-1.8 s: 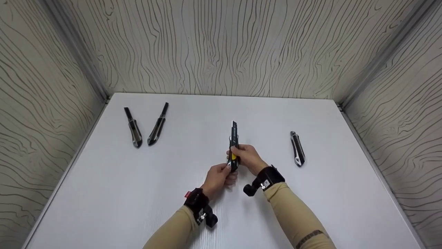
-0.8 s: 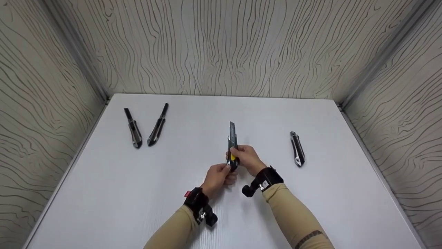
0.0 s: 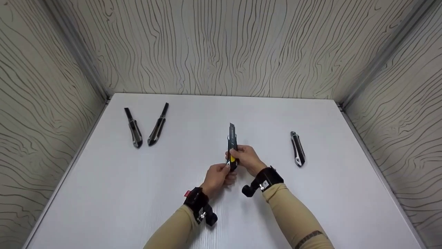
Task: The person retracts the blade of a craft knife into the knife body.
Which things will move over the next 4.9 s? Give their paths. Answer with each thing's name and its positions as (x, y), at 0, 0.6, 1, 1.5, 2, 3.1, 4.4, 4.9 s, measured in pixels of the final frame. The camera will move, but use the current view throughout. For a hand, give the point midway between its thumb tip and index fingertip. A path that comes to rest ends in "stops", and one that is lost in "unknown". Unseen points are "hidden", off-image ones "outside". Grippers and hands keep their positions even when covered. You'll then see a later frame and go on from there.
black craft knife with yellow slider: (233, 148) (232, 148) (232, 148) (232, 148) (232, 148) (231, 148) (267, 150) (277, 150)
left hand: (237, 174) (238, 174) (237, 172) (237, 172) (237, 173) (237, 173) (271, 177) (267, 175)
right hand: (235, 157) (235, 157) (233, 157) (234, 158) (234, 159) (234, 160) (271, 161) (281, 159)

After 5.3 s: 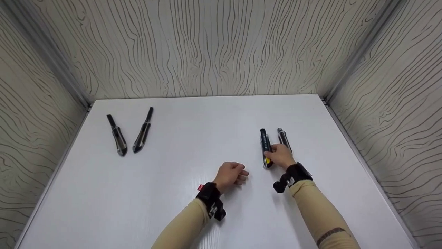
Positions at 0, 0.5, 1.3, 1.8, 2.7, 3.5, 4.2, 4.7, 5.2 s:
left hand: (250, 173) (245, 173) (241, 173) (231, 167) (191, 158) (143, 149) (148, 153) (148, 153) (152, 147)
right hand: (272, 157) (272, 156) (277, 157) (275, 151) (231, 158) (216, 162) (218, 161) (221, 160) (223, 160)

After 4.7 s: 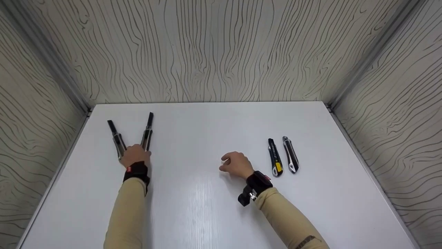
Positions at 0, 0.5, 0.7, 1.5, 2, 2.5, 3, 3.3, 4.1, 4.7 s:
silver and black craft knife: (146, 138) (149, 132) (153, 133) (194, 148) (221, 157) (232, 161) stops
left hand: (151, 161) (155, 156) (158, 156) (197, 172) (222, 180) (232, 184) (234, 185) (235, 182) (238, 189) (239, 187)
right hand: (226, 170) (228, 170) (228, 170) (236, 168) (237, 162) (238, 161) (238, 162) (239, 162) (238, 160) (236, 158)

